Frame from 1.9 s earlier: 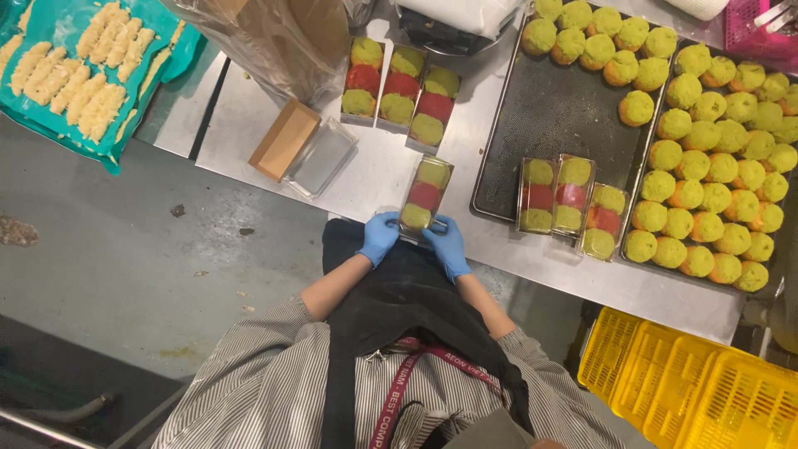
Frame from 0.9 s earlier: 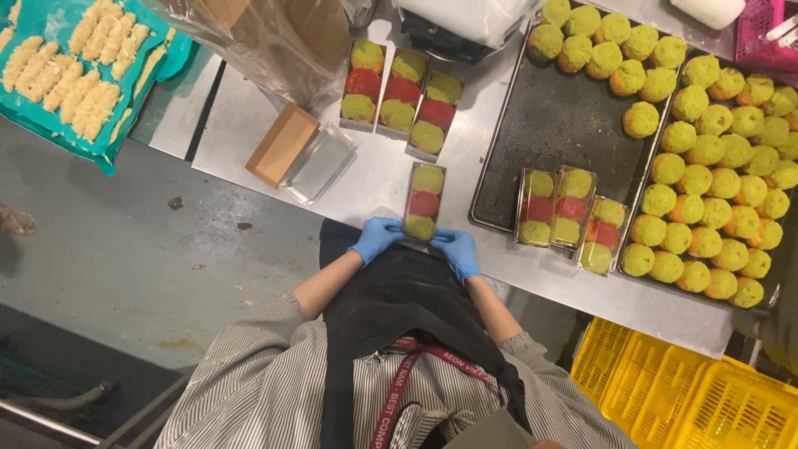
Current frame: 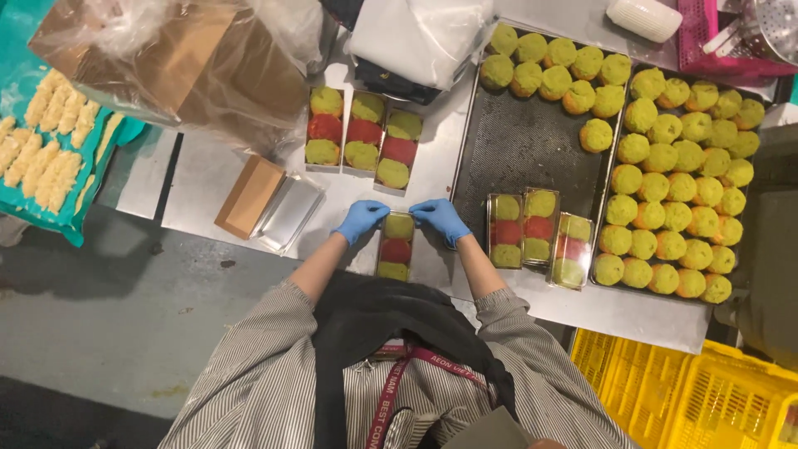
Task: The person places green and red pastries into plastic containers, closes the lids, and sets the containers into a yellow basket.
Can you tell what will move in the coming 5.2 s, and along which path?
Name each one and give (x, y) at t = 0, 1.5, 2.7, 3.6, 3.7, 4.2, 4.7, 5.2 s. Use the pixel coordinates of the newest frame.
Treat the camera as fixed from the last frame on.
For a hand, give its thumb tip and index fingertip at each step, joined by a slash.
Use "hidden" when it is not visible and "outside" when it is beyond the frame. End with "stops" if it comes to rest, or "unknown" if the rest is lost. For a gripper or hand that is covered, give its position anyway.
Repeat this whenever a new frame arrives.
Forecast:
container of green and red pastries: (397, 247) (474, 210) stops
container of green and red pastries: (398, 150) (401, 145) (384, 212) stops
clear plastic lid: hidden hidden hidden (289, 193) (291, 193) (293, 203) (316, 139) (385, 167)
left hand: (390, 210)/(390, 212) (303, 206)/(293, 199) (307, 214)/(306, 202) (300, 213)/(300, 206) (298, 214)/(298, 211) (297, 214)/(292, 214) (303, 188)/(303, 167) (356, 182)/(365, 174)
right hand: (414, 213)/(411, 211) (418, 160)/(421, 146) (398, 221)/(398, 203) (409, 214)/(426, 195) (407, 207)/(430, 182) (315, 222)/(299, 214) (327, 164)/(320, 132) (397, 181)/(405, 158)

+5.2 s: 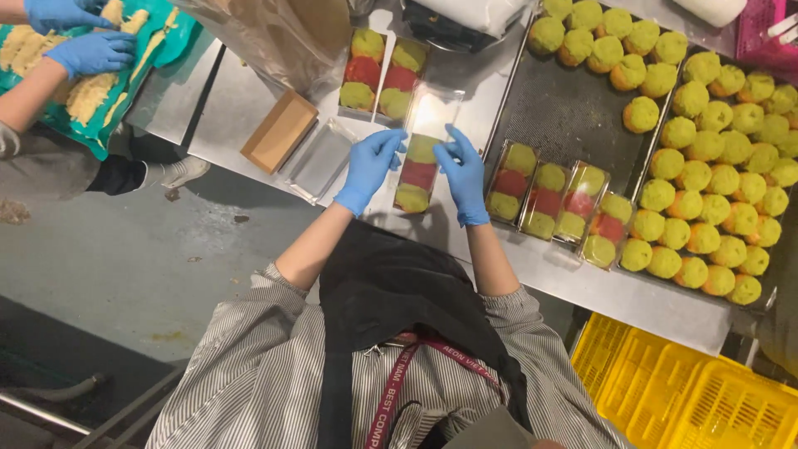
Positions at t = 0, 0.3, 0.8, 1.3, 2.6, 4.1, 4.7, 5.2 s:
container of green and red pastries: (418, 175) (418, 175) (418, 175) (421, 182) (413, 182) (511, 160) (575, 169) (572, 165)
clear plastic lid: (430, 128) (417, 176) (418, 182) (421, 183) (413, 183) (510, 161) (575, 169) (572, 165)
left hand: (398, 141)/(407, 134) (395, 174)/(395, 172) (384, 192)/(388, 186) (394, 215)/(396, 208) (395, 160)/(394, 147) (488, 150)/(479, 120) (378, 151)/(379, 146) (347, 159)/(345, 157)
right hand: (442, 145)/(452, 121) (420, 182)/(432, 165) (441, 194)/(450, 185) (426, 222)/(428, 213) (443, 158)/(449, 145) (517, 158)/(535, 145) (557, 145)/(576, 135) (422, 88)/(420, 83)

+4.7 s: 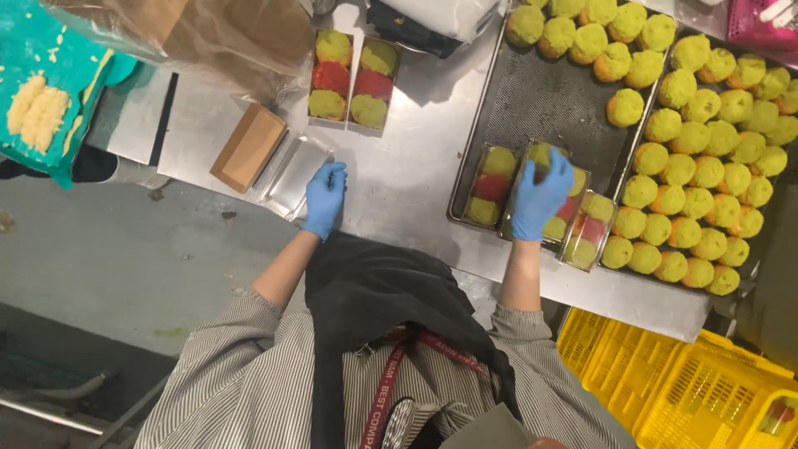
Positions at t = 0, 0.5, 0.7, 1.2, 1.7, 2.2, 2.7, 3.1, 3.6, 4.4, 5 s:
container of green and red pastries: (373, 85) (375, 82) (374, 86) (382, 175) (382, 175) (392, 175) (389, 180) (388, 182) (390, 204) (378, 211) (353, 199)
clear plastic lid: hidden (296, 166) (285, 165) (285, 171) (384, 176) (393, 178) (390, 180) (389, 181) (391, 203) (379, 211) (353, 199)
left hand: (342, 172)/(344, 166) (310, 184)/(309, 180) (305, 180)/(304, 176) (277, 157)/(283, 155) (366, 170)/(373, 167) (374, 197)/(375, 188) (385, 211)/(383, 202) (385, 212)/(383, 203) (383, 235)/(382, 223) (391, 172)/(391, 174) (306, 175)/(303, 168)
right hand: (525, 160)/(544, 149) (387, 97)/(385, 91) (390, 105)/(388, 98) (417, 171)/(428, 155) (395, 186)/(410, 157) (417, 195)/(420, 186) (412, 214)/(415, 196) (414, 209)/(416, 198) (415, 231)/(417, 218) (416, 175)/(411, 171) (389, 167)/(405, 129)

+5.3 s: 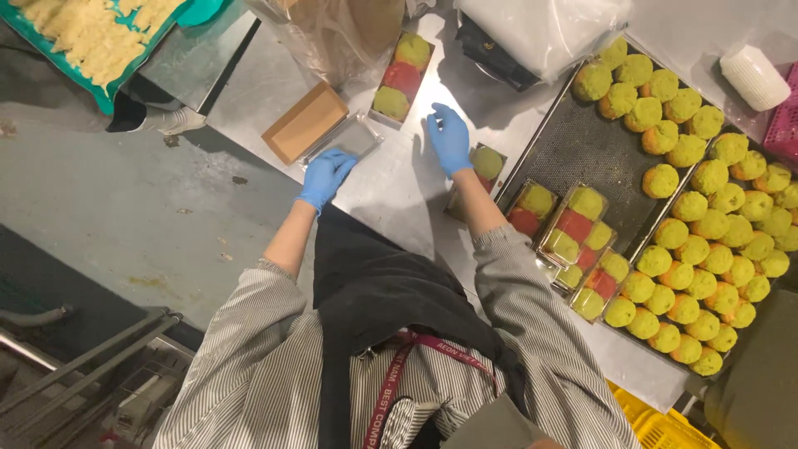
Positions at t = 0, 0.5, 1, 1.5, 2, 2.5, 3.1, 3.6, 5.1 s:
container of green and red pastries: (403, 79) (412, 95) (410, 184) (410, 184) (410, 184) (410, 184) (410, 184) (408, 188) (416, 189)
clear plastic lid: (347, 142) (347, 142) (347, 142) (348, 139) (346, 137) (409, 179) (407, 187) (406, 189) (416, 188)
left hand: (354, 163)/(353, 161) (357, 166)/(358, 162) (355, 164)/(356, 161) (357, 157)/(357, 147) (355, 156)/(361, 149) (385, 175)/(384, 172) (365, 180)/(371, 175) (379, 218)/(376, 206) (387, 217)/(387, 208)
right hand: (430, 116)/(436, 104) (422, 116)/(428, 111) (432, 203)/(436, 203) (447, 187)/(456, 174) (447, 190)/(456, 176) (431, 194)/(427, 176) (430, 203)/(434, 192) (409, 226)/(414, 214) (416, 229)/(422, 211)

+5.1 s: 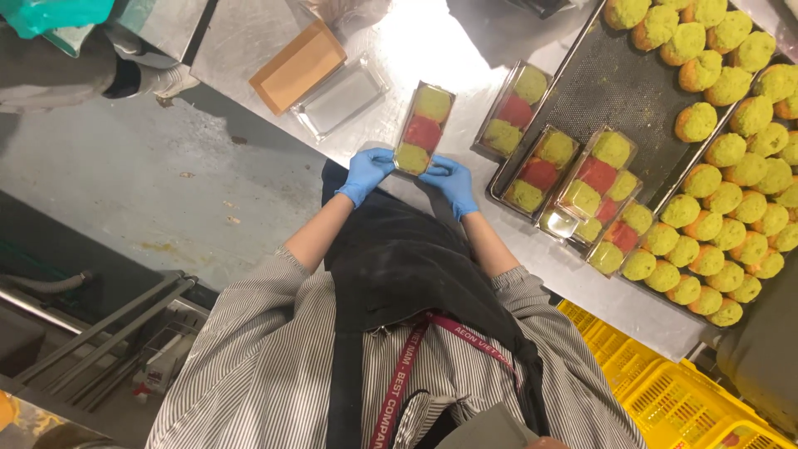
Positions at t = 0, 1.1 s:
container of green and red pastries: (423, 130) (424, 162)
clear plastic lid: (423, 130) (420, 163)
left hand: (393, 163)/(392, 154) (423, 120)/(422, 123)
right hand: (424, 175)/(431, 155) (452, 134)/(451, 126)

